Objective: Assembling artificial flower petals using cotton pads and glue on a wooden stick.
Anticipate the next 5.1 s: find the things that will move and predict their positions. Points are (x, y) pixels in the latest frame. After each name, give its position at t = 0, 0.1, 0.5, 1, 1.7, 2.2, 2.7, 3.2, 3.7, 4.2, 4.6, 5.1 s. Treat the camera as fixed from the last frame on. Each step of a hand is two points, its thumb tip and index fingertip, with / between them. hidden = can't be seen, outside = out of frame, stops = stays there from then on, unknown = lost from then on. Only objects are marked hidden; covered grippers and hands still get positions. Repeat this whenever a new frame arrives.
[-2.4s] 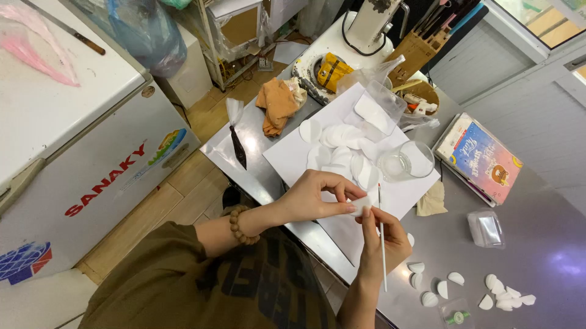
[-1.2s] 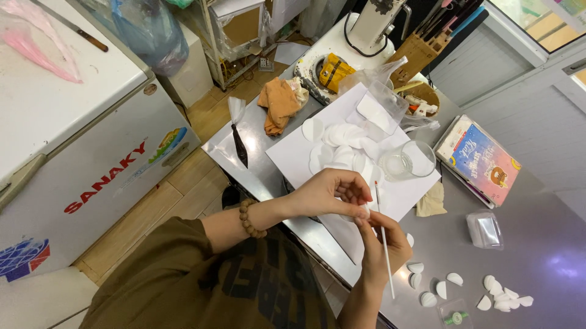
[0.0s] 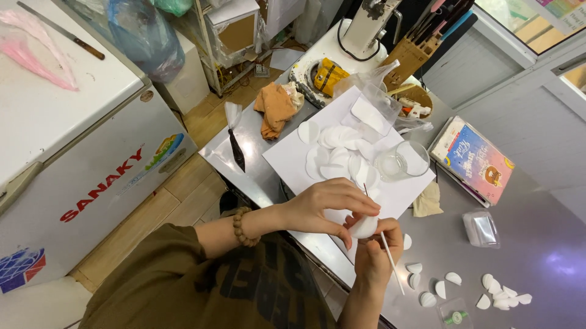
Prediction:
thin white paintbrush: (385, 241) (386, 240) (384, 240) (383, 240) (383, 248) (430, 277) (417, 297) (381, 260) (389, 270) (376, 251) (383, 259) (395, 264)
folded white petal: (363, 227) (364, 227) (360, 226) (363, 225) (362, 225) (421, 247) (409, 280) (414, 278) stops
folded white petal: hidden hidden hidden hidden hidden hidden hidden (352, 239) (362, 238) (344, 235) (364, 238) (373, 238)
left hand: (348, 248)/(372, 212) (347, 248)/(372, 213) (349, 243)/(371, 216) (351, 240)/(374, 208) (348, 234)/(369, 201) (339, 228)/(356, 178) (327, 172)/(321, 169) (352, 216)/(353, 206) (356, 157)/(350, 155) (352, 231)/(351, 222) (357, 229)/(357, 221) (354, 182)/(351, 179)
right hand: (374, 245)/(374, 230) (374, 238)/(378, 230) (365, 236)/(376, 232) (372, 242)/(374, 228) (354, 236)/(376, 235) (414, 251)/(431, 260) (416, 280)/(418, 286) (358, 239)/(364, 237) (370, 245)/(376, 243) (348, 240)/(354, 228) (363, 241)/(365, 237) (385, 244)/(383, 236)

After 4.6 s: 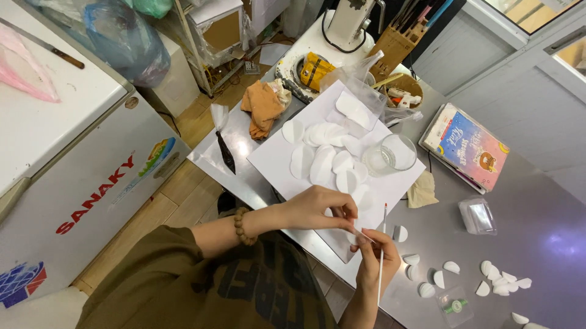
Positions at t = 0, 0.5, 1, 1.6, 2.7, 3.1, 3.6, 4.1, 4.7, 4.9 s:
thin white paintbrush: (382, 254) (393, 259) (386, 241) (387, 239) (389, 242) (383, 242) (383, 239) (389, 243) (388, 261) (374, 248)
folded white petal: (360, 234) (371, 233) (357, 219) (370, 228) (365, 229) (367, 231) (367, 240) (360, 255) (347, 221) (344, 223)
left hand: (352, 226)/(351, 217) (347, 178)/(345, 174) (353, 211)/(364, 204) (360, 215)/(374, 213) (351, 215)/(364, 206) (354, 217)/(365, 210) (349, 241)/(357, 235) (341, 268)/(351, 253) (333, 224)/(341, 209) (329, 224)/(341, 211)
right hand: (361, 237)/(362, 232) (382, 238)/(381, 230) (366, 220)/(368, 210) (396, 244)/(380, 238) (384, 244)/(380, 223) (388, 240)/(377, 233) (382, 236)/(382, 222) (379, 245)/(381, 240) (384, 254)/(382, 236) (346, 235)/(357, 221)

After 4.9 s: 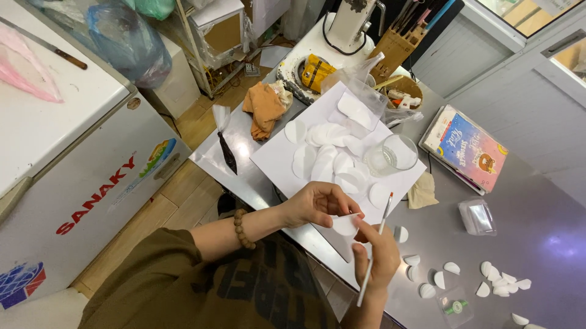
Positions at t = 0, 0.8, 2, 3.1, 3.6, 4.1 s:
thin white paintbrush: (375, 249) (453, 182) (444, 170) (388, 243) (390, 243) (383, 228)
folded white petal: (345, 224) (331, 205) (326, 210) (329, 216) (329, 218) (357, 225)
left hand: (330, 225)/(342, 212) (313, 205)/(329, 193) (318, 228)/(326, 208) (323, 209)/(364, 191) (324, 212)/(367, 192) (341, 238)/(378, 208)
right hand: (347, 236)/(358, 222) (434, 165)/(427, 167) (426, 162)/(434, 162) (359, 221)/(360, 220) (361, 221)/(365, 217) (381, 233)/(370, 217)

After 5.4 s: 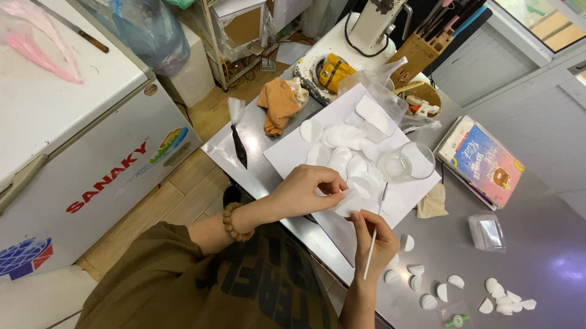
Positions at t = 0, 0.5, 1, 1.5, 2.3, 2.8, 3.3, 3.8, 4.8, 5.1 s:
thin white paintbrush: (375, 232) (375, 232) (376, 230) (374, 238) (380, 241) (374, 232) (378, 243) (376, 243) (377, 243) (364, 230)
folded white petal: (347, 203) (348, 203) (349, 206) (347, 216) (358, 217) (341, 221) (339, 231) stops
round white petal pad: (318, 157) (318, 157) (318, 157) (318, 157) (318, 157) (318, 157) (318, 157) (310, 162) (310, 161) (331, 200)
left hand: (342, 197)/(332, 195) (344, 199)/(333, 200) (348, 210)/(342, 205) (349, 216)/(353, 204) (352, 216)/(348, 209) (310, 145)/(309, 136) (318, 178)/(315, 149) (318, 181)/(321, 154) (316, 176)/(314, 151) (335, 216)/(336, 192)
right hand: (357, 213)/(357, 212) (355, 212)/(356, 211) (356, 211)/(358, 211) (350, 221)/(356, 218) (361, 222)/(365, 219) (351, 221)/(357, 222) (363, 227)/(368, 228) (360, 227)/(365, 228) (358, 227)/(363, 229) (342, 222)/(349, 208)

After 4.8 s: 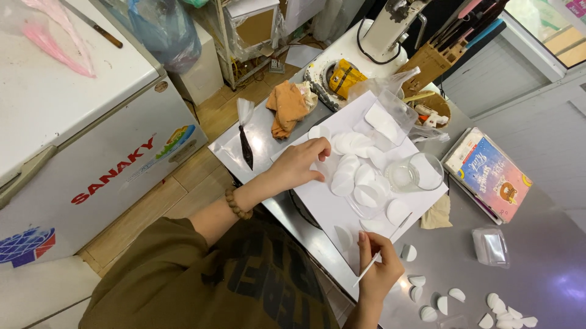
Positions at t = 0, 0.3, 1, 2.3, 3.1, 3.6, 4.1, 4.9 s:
thin white paintbrush: (382, 249) (369, 236) (390, 249) (400, 251) (385, 251) (488, 233) (426, 172) (415, 277)
round white petal pad: (322, 164) (343, 205) (369, 226) (368, 244) (365, 226) (359, 217) (342, 217) (368, 234)
left hand: (323, 179)/(323, 155) (342, 221)/(344, 196) (361, 208)/(369, 212) (348, 254)/(365, 238) (347, 230)/(367, 214) (342, 214)/(361, 208) (329, 211)/(348, 205) (348, 227)/(369, 222)
right hand: (363, 233)/(368, 235) (348, 226)/(355, 213) (377, 230)/(375, 224) (373, 246)/(391, 222) (366, 244)/(365, 228) (485, 221)/(476, 198) (419, 161)/(422, 168) (397, 274)/(395, 249)

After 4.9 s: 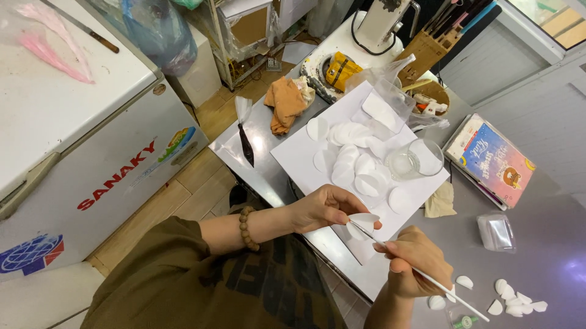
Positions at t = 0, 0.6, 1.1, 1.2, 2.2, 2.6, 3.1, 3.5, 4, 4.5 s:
thin white paintbrush: (414, 268) (412, 276) (365, 234) (361, 234) (389, 230) (393, 237) (398, 254) (388, 246) (436, 172) (427, 265)
folded white petal: (345, 228) (345, 228) (345, 228) (342, 222) (352, 215) (354, 218) (362, 223) (359, 209) (350, 205) (352, 211)
round white petal pad: (362, 225) (356, 216) (333, 185) (332, 188) (350, 214) (353, 220) (361, 223) (359, 210) (350, 206) (355, 214)
left hand: (346, 221)/(368, 215) (344, 211)/(362, 206) (318, 181)/(337, 177) (317, 184)/(335, 180) (334, 227)/(347, 206) (339, 235)/(353, 214) (358, 233)/(360, 216) (358, 213)/(368, 191) (345, 201)/(352, 196) (349, 206)/(358, 202)
right hand: (395, 265)/(394, 241) (380, 240)/(392, 240) (349, 242)/(354, 231) (344, 241)/(352, 231) (344, 230)/(375, 222) (344, 234)/(379, 227) (347, 229)/(377, 240) (359, 228)/(371, 232) (431, 163)/(436, 166) (421, 261)/(429, 253)

